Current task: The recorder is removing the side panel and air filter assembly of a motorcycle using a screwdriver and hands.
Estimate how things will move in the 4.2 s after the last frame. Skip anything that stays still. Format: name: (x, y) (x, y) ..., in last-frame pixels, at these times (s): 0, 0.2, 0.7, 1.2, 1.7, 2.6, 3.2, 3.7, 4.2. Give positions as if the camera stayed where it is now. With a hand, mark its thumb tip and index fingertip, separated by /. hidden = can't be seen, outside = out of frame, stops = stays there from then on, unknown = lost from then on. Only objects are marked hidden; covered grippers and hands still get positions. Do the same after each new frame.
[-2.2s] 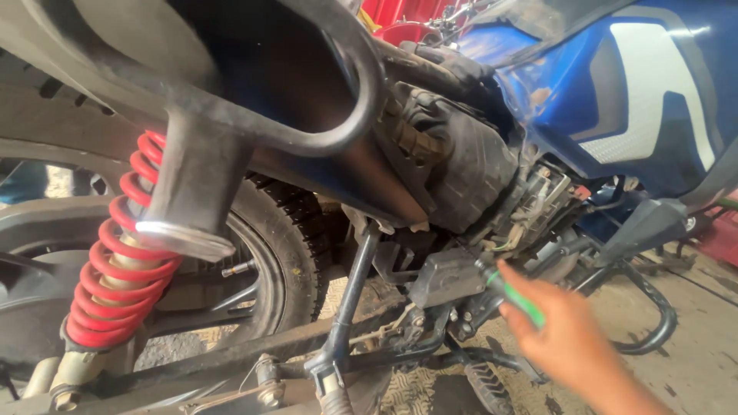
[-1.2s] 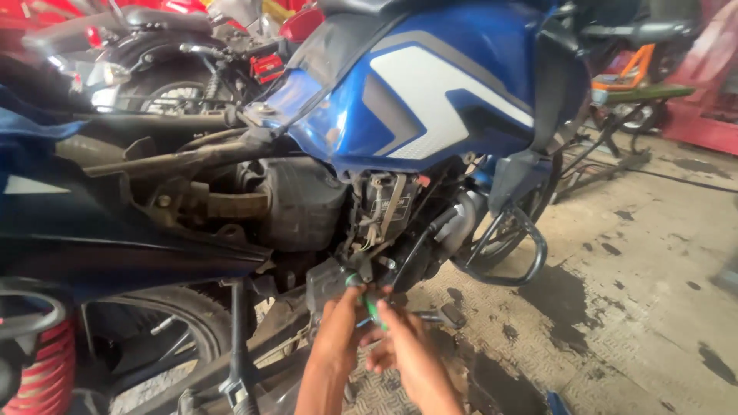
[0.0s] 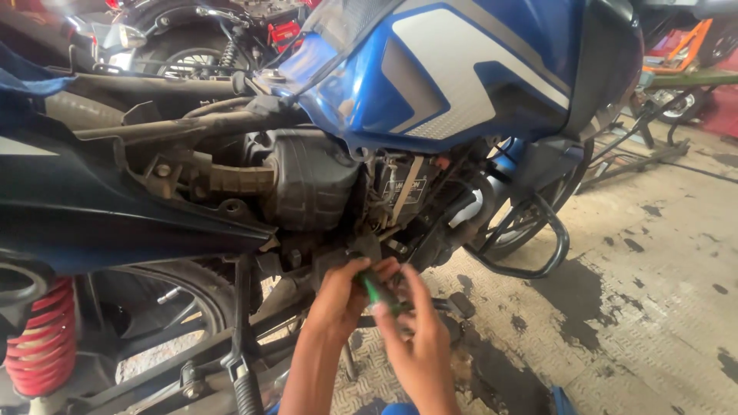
green-handled screwdriver: (376, 289) (378, 288) (380, 288) (387, 283) (382, 284) (386, 285) (386, 271) (388, 271) (387, 279)
left hand: (363, 256)/(381, 261) (366, 257)/(386, 269) (364, 255)/(378, 269) (371, 252)/(372, 262) (371, 254)/(377, 266) (370, 256)/(382, 262) (366, 242)/(382, 260) (367, 240)/(375, 260) (369, 247)/(383, 265)
right hand: (389, 287)/(401, 267) (382, 305)/(386, 288) (391, 307)/(390, 279) (393, 311)/(386, 297) (385, 311)/(399, 283) (398, 308)/(410, 281) (404, 298)/(404, 277) (387, 290)/(396, 263) (389, 305)/(403, 261)

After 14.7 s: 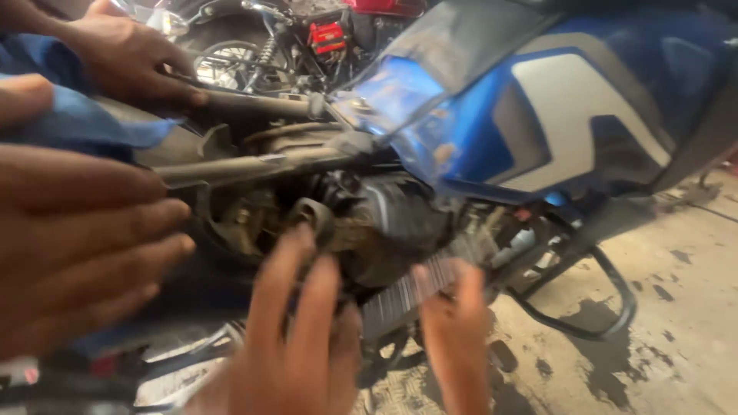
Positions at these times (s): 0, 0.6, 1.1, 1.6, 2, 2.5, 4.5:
green-handled screwdriver: hidden (371, 212) (368, 212) (374, 212) (342, 294) (386, 203) (563, 261)
black air filter cover with intake snorkel: (390, 228) (409, 237) (408, 243) (424, 255) (383, 209) (362, 181) (403, 224)
left hand: (308, 363)/(295, 308) (346, 268)/(352, 213) (344, 266)/(345, 212) (340, 273)/(344, 212) (433, 269)/(438, 222) (453, 217)/(438, 174) (438, 243)/(360, 251)
right hand: (408, 263)/(428, 248) (470, 212)/(427, 220) (462, 218)/(420, 219) (485, 235)/(429, 220) (403, 228)/(411, 200) (372, 271)/(394, 223) (597, 337)/(593, 302)

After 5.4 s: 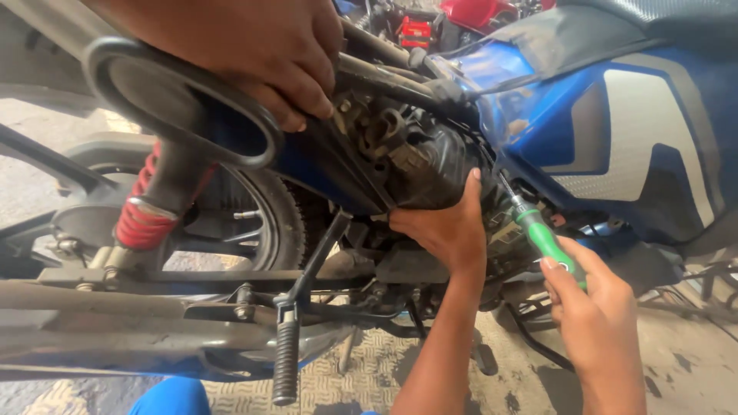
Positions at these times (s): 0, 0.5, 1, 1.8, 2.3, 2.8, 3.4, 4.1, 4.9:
green-handled screwdriver: (532, 225) (529, 205) (519, 211) (523, 200) (637, 269) (535, 339) (447, 313) (472, 314) (440, 305)
black air filter cover with intake snorkel: (431, 168) (446, 154) (452, 167) (447, 175) (451, 161) (458, 174) stops
left hand: (473, 170)/(388, 198) (483, 201)/(408, 190) (458, 192)/(417, 152) (450, 205)/(403, 166) (471, 191)/(423, 153) (467, 196)/(415, 160) (389, 268)/(409, 272) (381, 193)/(387, 193) (390, 180)/(389, 180)
right hand: (544, 262)/(544, 242) (548, 240)/(555, 226) (521, 240)/(541, 224) (544, 234)/(540, 217) (652, 299)/(629, 285) (546, 353)/(547, 335) (438, 345)/(465, 328) (470, 353)/(474, 314) (431, 340)/(444, 306)

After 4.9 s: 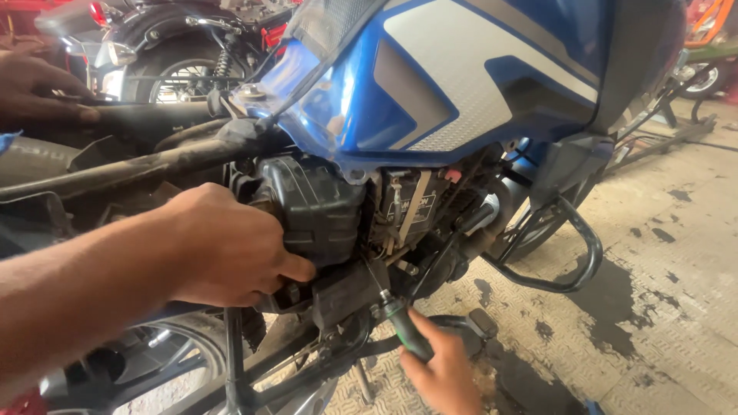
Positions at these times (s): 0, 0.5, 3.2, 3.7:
left hand: (232, 258)/(235, 256) (242, 306)/(264, 287) (278, 300)/(344, 237) (309, 287)/(341, 232)
right hand: (401, 356)/(402, 310) (415, 350)/(405, 305) unknown

